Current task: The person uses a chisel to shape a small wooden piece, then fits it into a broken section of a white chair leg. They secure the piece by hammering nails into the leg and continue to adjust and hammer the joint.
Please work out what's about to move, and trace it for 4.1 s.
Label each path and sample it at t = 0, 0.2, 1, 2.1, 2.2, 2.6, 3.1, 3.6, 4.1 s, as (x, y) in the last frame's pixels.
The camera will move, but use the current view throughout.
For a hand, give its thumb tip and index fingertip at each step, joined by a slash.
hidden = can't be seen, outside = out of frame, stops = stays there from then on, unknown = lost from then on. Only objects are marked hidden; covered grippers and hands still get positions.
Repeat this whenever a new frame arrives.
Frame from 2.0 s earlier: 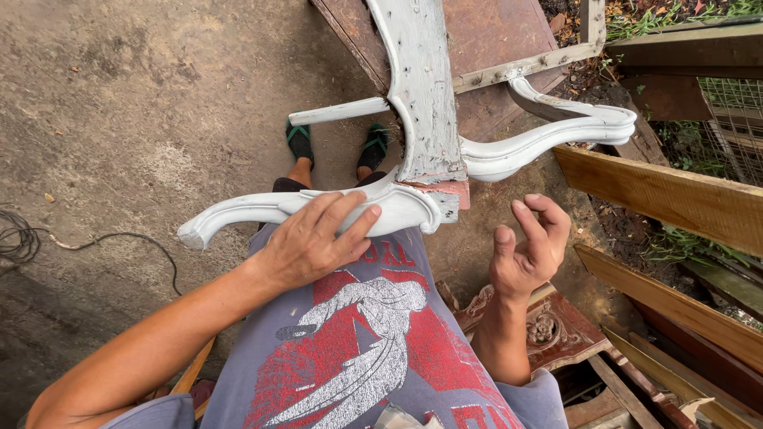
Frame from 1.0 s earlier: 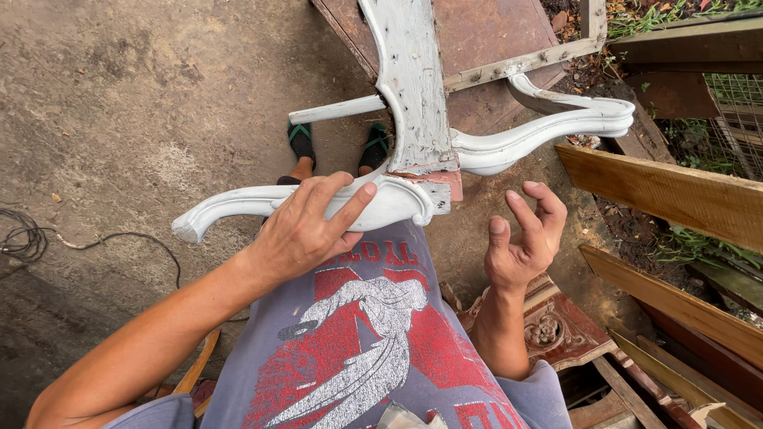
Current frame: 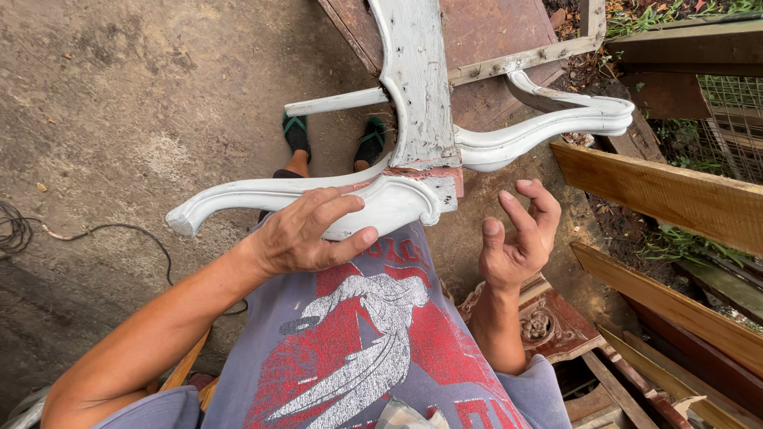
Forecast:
white carved chair leg fragment: (381, 207) (380, 206) (379, 206) (376, 203) (376, 204) (375, 205) (377, 208) (366, 203) (366, 198)
white wooden chair frame: (422, 98) (422, 98) (422, 98) (404, 112) (405, 112) (403, 112) (413, 89) (402, 70) (404, 64)
left hand: (359, 229)/(374, 233) (355, 232)/(368, 236) (353, 239)/(362, 202) (345, 223)/(362, 203) (342, 226)/(360, 204) (340, 228)/(359, 210) (398, 165)/(411, 149) (439, 159)/(443, 153) (437, 155)/(435, 152)
right hand: (485, 219)/(503, 196) (486, 220)/(504, 195) (427, 221)/(423, 208) (426, 222)/(413, 210) (425, 223)/(413, 209) (419, 226)/(412, 214) (425, 221)/(418, 210) (422, 212)/(415, 202) (424, 208)/(416, 196)

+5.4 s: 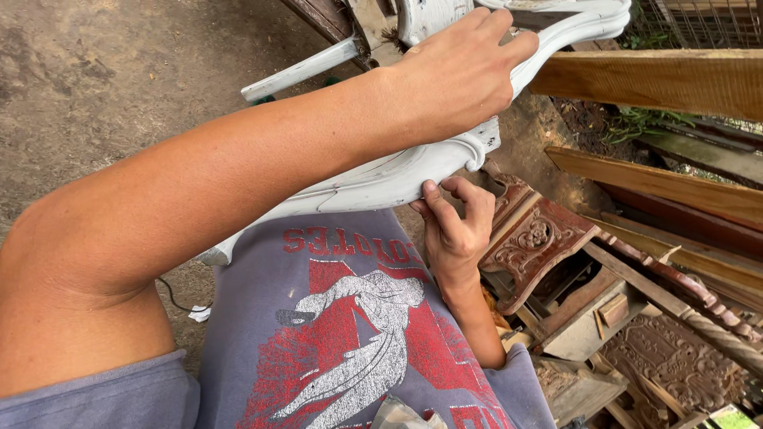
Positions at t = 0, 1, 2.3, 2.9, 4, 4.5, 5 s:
white carved chair leg fragment: (405, 175) (413, 182) (414, 167) (418, 172) (435, 164) (443, 157) (443, 147)
white wooden chair frame: (429, 24) (429, 29) (432, 9) (433, 15) outside outside outside
left hand: (485, 98)/(480, 79) (487, 115)/(491, 104) (478, 102)/(496, 99) (475, 113)/(499, 103) (480, 99)/(500, 68) (475, 104)/(505, 66) (475, 98)/(495, 72)
right hand: (416, 197)/(427, 182) (462, 172)/(479, 167) (399, 201)/(453, 159) (403, 205)/(455, 158) (416, 201)/(465, 154) (415, 203)/(463, 151) (416, 195)/(463, 144)

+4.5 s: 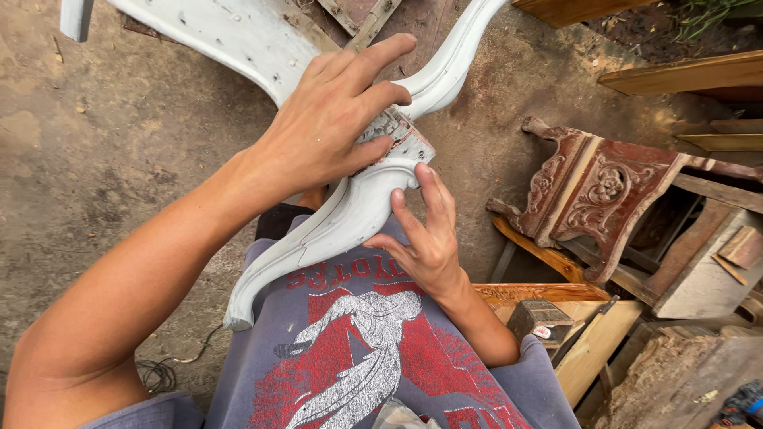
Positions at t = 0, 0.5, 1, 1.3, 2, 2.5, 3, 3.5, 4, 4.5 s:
white carved chair leg fragment: (366, 205) (363, 195) (361, 190) (363, 193) (364, 196) (379, 204) (377, 216) (403, 224) (386, 244) (394, 226)
white wooden chair frame: (272, 54) (261, 34) (256, 22) (273, 37) (286, 42) (284, 58) (341, 124) (341, 124) (337, 158) (361, 157)
left hand: (386, 144)/(399, 102) (383, 139)/(397, 106) (387, 133)/(401, 102) (394, 133)/(408, 104) (396, 135)/(409, 106) (384, 150)/(409, 98) (358, 244)/(321, 192) (266, 281)/(215, 254) (313, 285)/(295, 270) (292, 275)/(292, 273)
right hand: (365, 244)/(392, 191) (364, 237)/(390, 184) (364, 232)/(391, 180) (370, 229)/(395, 178) (368, 230)/(393, 177) (440, 209)/(482, 153) (440, 204)/(462, 130) (446, 239)/(471, 159) (380, 282)/(396, 262) (356, 262)/(336, 261)

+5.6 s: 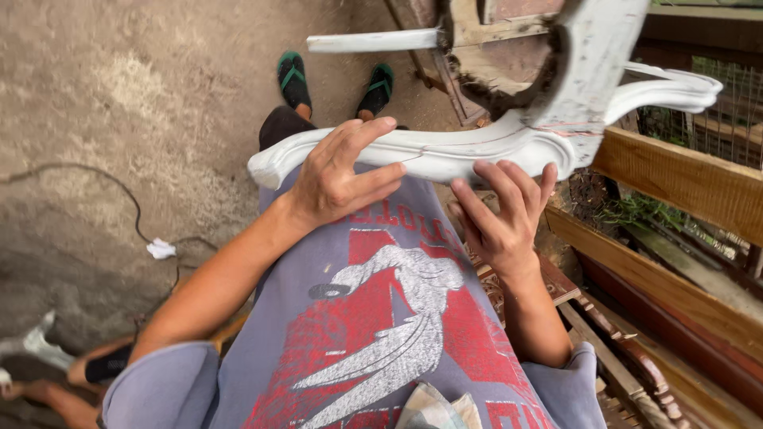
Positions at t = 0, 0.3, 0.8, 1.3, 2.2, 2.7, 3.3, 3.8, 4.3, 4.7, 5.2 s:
white carved chair leg fragment: (498, 158) (455, 154) (438, 161) (437, 161) (432, 163) (427, 160) (444, 158) (434, 157) (439, 164) (437, 166) (444, 160)
white wooden chair frame: (593, 60) (532, 39) (502, 36) (492, 34) (482, 39) (494, 33) (540, 40) (499, 25) (501, 29) (519, 12) (559, 1)
left hand: (393, 185)/(400, 167) (400, 198)/(409, 164) (425, 207)/(433, 141) (429, 204)/(439, 145) (422, 206)/(434, 147) (419, 200)/(427, 143) (408, 202)/(410, 127) (408, 185)/(398, 133) (413, 188)/(397, 129) (408, 193)/(395, 136) (394, 189)/(382, 133)
right hand: (457, 200)/(458, 184) (530, 173)/(576, 139) (507, 180)/(537, 113) (489, 174)/(531, 111) (480, 176)/(512, 108) (478, 170)/(506, 104) (484, 170)/(517, 105) (487, 169)/(517, 102) (491, 175)/(518, 112) (483, 179)/(509, 115) (486, 179)/(517, 105)

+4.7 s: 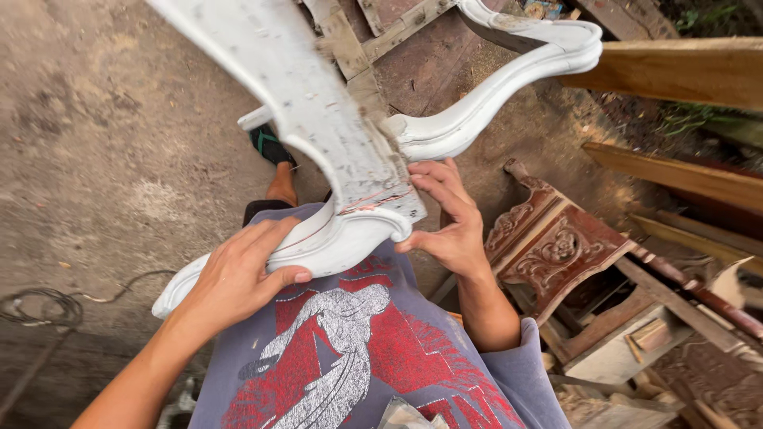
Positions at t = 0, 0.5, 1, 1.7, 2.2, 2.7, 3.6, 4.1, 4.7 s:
white carved chair leg fragment: (346, 242) (335, 242) (333, 238) (351, 224) (352, 206) (352, 203) (368, 212) stops
white wooden chair frame: (324, 119) (305, 118) (305, 117) (355, 108) (363, 92) (365, 87) (404, 92) (400, 98) (392, 104)
left hand: (308, 276)/(295, 222) (303, 271)/(293, 216) (298, 271)/(288, 214) (314, 254)/(309, 202) (305, 230)/(301, 182) (304, 214)/(300, 186) (323, 220)/(320, 192) (319, 219)/(317, 190) (315, 221)/(313, 192)
right hand: (394, 249)/(411, 181) (387, 253)/(403, 177) (387, 252)/(396, 179) (402, 237)/(421, 167) (405, 220)/(428, 158) (406, 222)/(426, 157) (422, 233)/(453, 171) (418, 233)/(445, 174) (415, 231)/(445, 168)

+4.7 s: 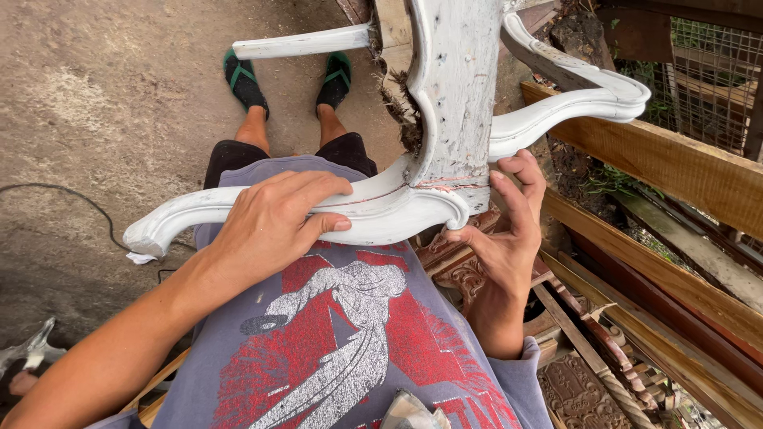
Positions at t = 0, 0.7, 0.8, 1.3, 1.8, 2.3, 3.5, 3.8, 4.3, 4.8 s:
white carved chair leg fragment: (399, 217) (394, 244) (394, 246) (388, 232) (392, 210) (410, 212) hidden hidden hidden hidden
white wooden chair frame: (457, 101) (503, 129) (506, 133) (493, 123) (448, 106) (447, 104) (506, 137) (566, 266) stops
left hand: (345, 224)/(344, 189) (289, 232)/(295, 181) (291, 230)/(298, 182) (334, 201)/(330, 204) (377, 231)/(356, 192) (398, 215)/(375, 176) (558, 139)/(543, 144) (530, 337)/(522, 337) (424, 394)/(426, 388) (448, 311)/(446, 307)
right hand: (444, 237)/(492, 176) (432, 281)/(433, 223) (429, 278)/(434, 222) (416, 260)/(424, 204) (407, 237)/(411, 190) (418, 236)/(426, 188) (396, 405)/(406, 399) (346, 415)/(346, 409) (377, 350)/(382, 368) (370, 355)/(376, 368)

